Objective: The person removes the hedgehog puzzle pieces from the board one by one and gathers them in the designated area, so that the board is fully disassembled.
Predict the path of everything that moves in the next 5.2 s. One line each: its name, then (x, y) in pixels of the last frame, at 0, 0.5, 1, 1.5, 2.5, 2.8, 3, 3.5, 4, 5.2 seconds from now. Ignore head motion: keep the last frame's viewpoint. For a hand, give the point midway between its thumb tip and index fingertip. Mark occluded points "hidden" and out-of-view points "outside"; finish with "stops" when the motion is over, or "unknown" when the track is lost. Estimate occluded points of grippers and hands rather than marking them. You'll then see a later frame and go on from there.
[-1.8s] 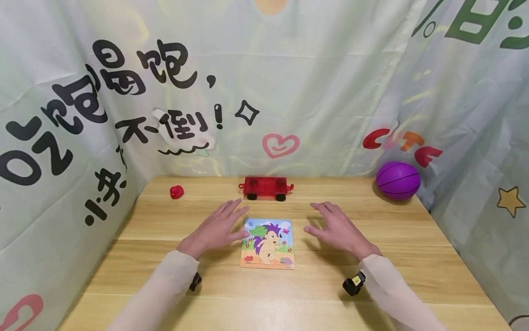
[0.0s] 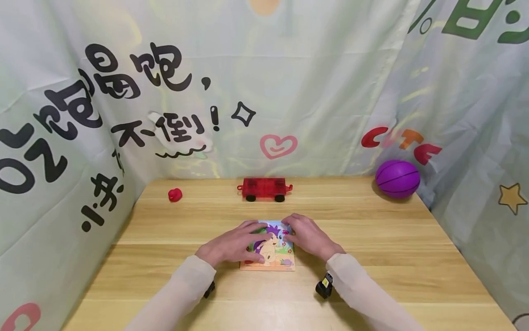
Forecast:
right hand: (287, 232) (286, 231) (286, 230) (286, 230) (283, 231) (284, 229) (285, 229) (285, 228) (286, 226) (292, 217)

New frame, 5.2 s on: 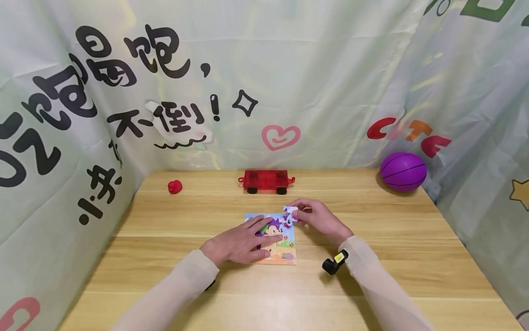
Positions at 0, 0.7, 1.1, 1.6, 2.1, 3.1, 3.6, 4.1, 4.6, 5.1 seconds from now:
puzzle piece with cloud and pink butterfly: (289, 216) (336, 213) (354, 215) (364, 214) stops
right hand: (295, 211) (344, 208) (363, 209) (373, 209) (372, 211) (329, 208) (301, 216) (290, 222) stops

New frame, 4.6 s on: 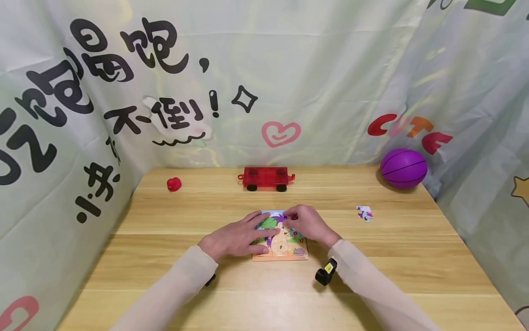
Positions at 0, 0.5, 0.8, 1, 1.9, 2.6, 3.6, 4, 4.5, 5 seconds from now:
puzzle piece with purple hedgehog spikes: (278, 218) (278, 218) (278, 218) (276, 218) (277, 217) (283, 212) (340, 210) (345, 211) stops
right hand: (288, 220) (288, 222) (289, 223) (289, 223) (290, 222) (295, 213) (353, 210) (359, 210) stops

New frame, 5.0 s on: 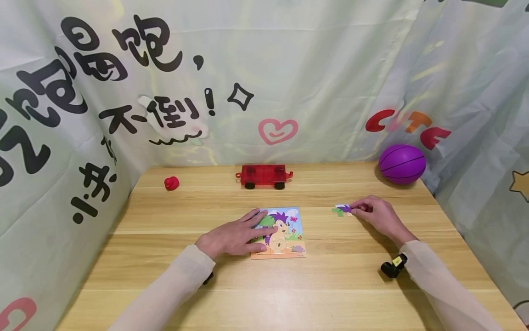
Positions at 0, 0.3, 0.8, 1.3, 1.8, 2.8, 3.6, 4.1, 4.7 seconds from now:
right hand: (357, 210) (349, 205) (300, 214) (287, 224) (277, 220) (269, 218) (270, 223) (270, 224) (269, 219)

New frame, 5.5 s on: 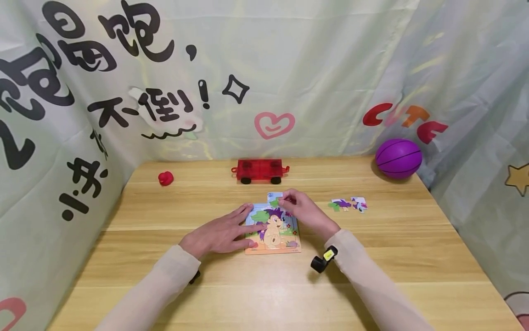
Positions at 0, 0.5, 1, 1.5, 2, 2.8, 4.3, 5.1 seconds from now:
puzzle piece with blue sky and green tree: (275, 200) (304, 195) (315, 204) (317, 209) (317, 208) (318, 206) (316, 203) (316, 203)
right hand: (284, 202) (313, 197) (326, 205) (327, 207) (326, 211) (328, 209) (294, 225) (294, 225)

